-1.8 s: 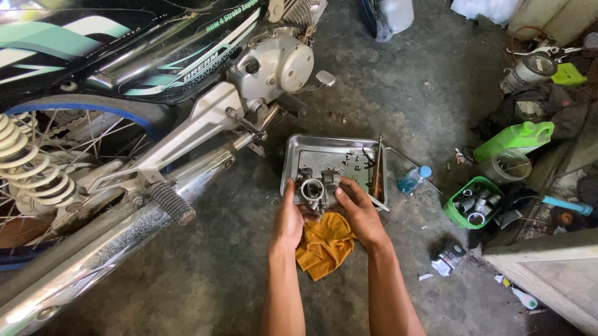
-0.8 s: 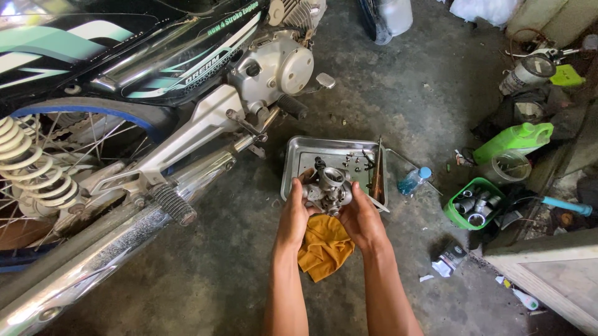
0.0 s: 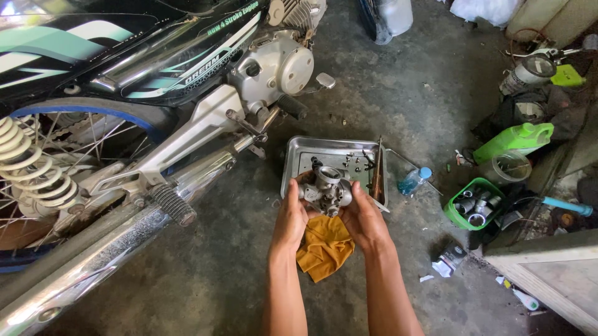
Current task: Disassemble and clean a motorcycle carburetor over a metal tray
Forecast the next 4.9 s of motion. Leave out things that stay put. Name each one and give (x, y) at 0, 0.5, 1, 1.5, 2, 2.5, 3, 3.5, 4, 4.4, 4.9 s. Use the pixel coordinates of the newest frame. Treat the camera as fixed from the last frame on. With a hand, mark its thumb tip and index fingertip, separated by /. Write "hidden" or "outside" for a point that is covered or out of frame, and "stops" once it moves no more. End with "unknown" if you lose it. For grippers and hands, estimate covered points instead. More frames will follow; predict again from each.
metal carburetor: (326, 190) (320, 191) (314, 191) (319, 189) (323, 191) (324, 190) (322, 190) (319, 191) (315, 194) (312, 195) (311, 198)
left hand: (295, 176)/(311, 168) (281, 177)/(303, 171) (271, 174)/(296, 159) (285, 174)/(307, 161) (297, 175)/(304, 158) (299, 175)/(303, 159) (293, 177)/(303, 162) (291, 179)/(304, 161) (285, 181)/(299, 162) (280, 186)/(295, 165) (273, 193)/(287, 165)
right hand: (357, 181)/(341, 180) (350, 183)/(345, 180) (346, 181)/(333, 182) (353, 178)/(327, 191) (359, 177)/(325, 196) (358, 178)/(327, 196) (357, 180)/(326, 194) (351, 182)/(330, 189) (349, 183)/(328, 190) (343, 184)/(325, 184) (340, 185)/(324, 175)

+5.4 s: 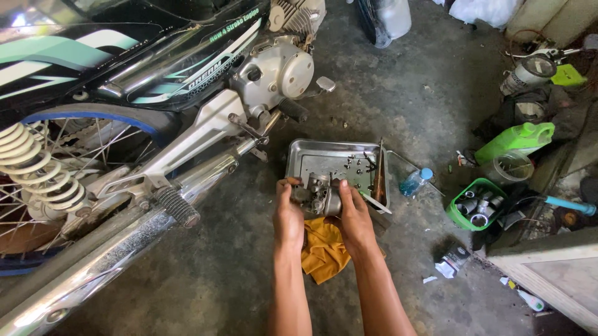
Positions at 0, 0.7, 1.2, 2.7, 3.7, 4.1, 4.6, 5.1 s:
metal carburetor: (317, 196) (321, 192) (319, 184) (316, 172) (313, 174) (317, 175) (320, 174) (324, 174)
left hand: (290, 183)/(297, 184) (316, 186)/(312, 179) (308, 184)/(303, 170) (316, 192)/(293, 159) (318, 197)/(292, 165) (319, 196)/(293, 162) (322, 194)/(298, 164) (323, 194)/(301, 166)
right hand: (343, 180)/(334, 188) (336, 175)/(336, 186) (334, 163)/(336, 169) (322, 195)/(339, 159) (325, 198)/(338, 159) (332, 201)/(340, 164) (332, 196)/(342, 157) (333, 192)/(344, 157)

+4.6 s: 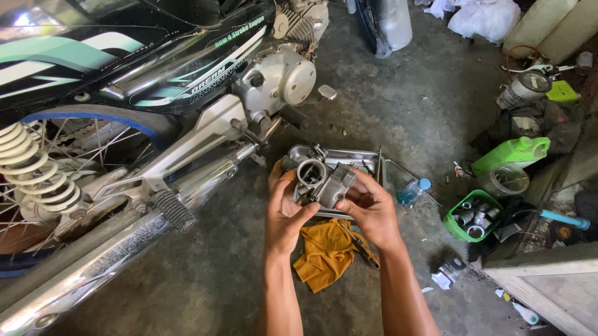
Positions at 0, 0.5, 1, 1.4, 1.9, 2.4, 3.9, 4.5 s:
metal carburetor: (323, 183) (326, 183) (325, 183) (320, 183) (317, 182) (306, 183) (313, 183) (312, 182)
left hand: (325, 204)/(302, 173) (326, 203)/(305, 174) (325, 203)/(303, 173) (334, 210)/(299, 172) (335, 207)/(296, 169) (314, 201)/(290, 174) (297, 190)/(314, 189) (297, 187)/(312, 184)
right hand: (335, 206)/(345, 167) (335, 201)/(346, 166) (335, 203)/(346, 167) (329, 204)/(343, 168) (329, 201)/(343, 170) (324, 200)/(328, 182) (326, 192)/(328, 184) (328, 192)/(328, 186)

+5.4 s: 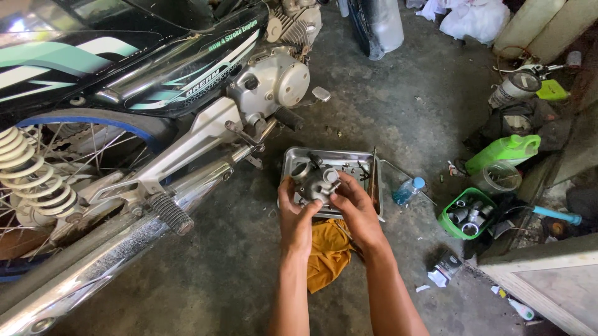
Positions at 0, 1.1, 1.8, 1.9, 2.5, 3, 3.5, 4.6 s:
metal carburetor: (315, 183) (312, 185) (306, 195) (317, 198) (323, 153) (312, 167) (317, 173) (315, 174)
flat dark metal file: hidden hidden (352, 206) (349, 204) (347, 203) (347, 203) (344, 200) (362, 173)
left hand: (325, 202)/(294, 174) (326, 197)/(295, 175) (311, 195)/(294, 193) (320, 196)/(304, 194) (339, 148)/(314, 152) (327, 165)/(305, 168) (326, 168)/(307, 171) (326, 170)/(307, 171)
right hand: (332, 195)/(331, 173) (324, 209)/(334, 175) (390, 203)/(385, 201) (377, 212)/(374, 209) (379, 172)/(376, 171) (374, 204)/(376, 201) (359, 216)/(357, 204) (370, 186)/(373, 184)

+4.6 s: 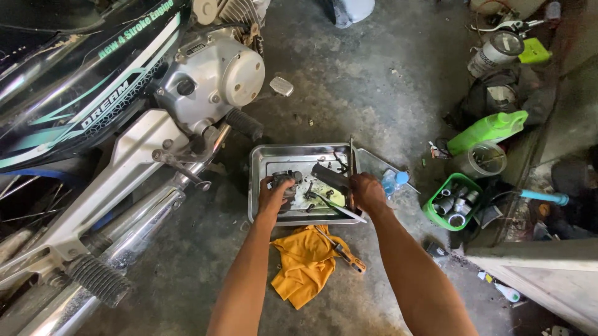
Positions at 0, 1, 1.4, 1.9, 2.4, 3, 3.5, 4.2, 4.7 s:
left hand: (294, 179)/(274, 178) (294, 180)/(274, 178) (288, 179)/(269, 178) (288, 179)/(269, 179) (291, 178)/(272, 178) (291, 176)/(272, 174) (294, 179)/(272, 169) (303, 191)/(271, 163) (308, 190)/(278, 157)
right hand: (349, 187)/(352, 182) (341, 197)/(351, 202) (342, 192)/(348, 193) (342, 194)/(349, 193) (340, 197)/(345, 196) (331, 187)/(332, 180) (325, 176)/(328, 185) (330, 176)/(331, 172) (325, 167)/(320, 157)

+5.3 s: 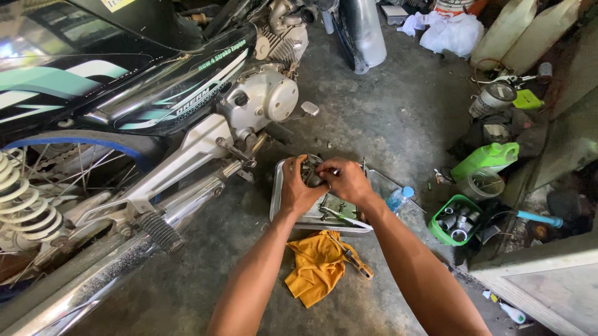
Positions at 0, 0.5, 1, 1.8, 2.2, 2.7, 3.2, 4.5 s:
metal carburetor: (312, 172) (313, 173) (313, 170) (311, 166) (312, 169) (313, 175) (313, 176) (296, 182)
left hand: (329, 187)/(307, 158) (328, 188)/(308, 159) (321, 179)/(308, 156) (316, 173)/(305, 154) (319, 178)/(306, 157) (326, 187)/(311, 163) (324, 188)/(310, 163) (309, 186)/(286, 176)
right hand: (322, 176)/(319, 173) (320, 180)/(320, 175) (319, 174)/(319, 173) (314, 170)/(316, 169) (317, 174)/(317, 172) (321, 180)/(321, 177) (320, 178)/(322, 179) (355, 218)/(357, 214)

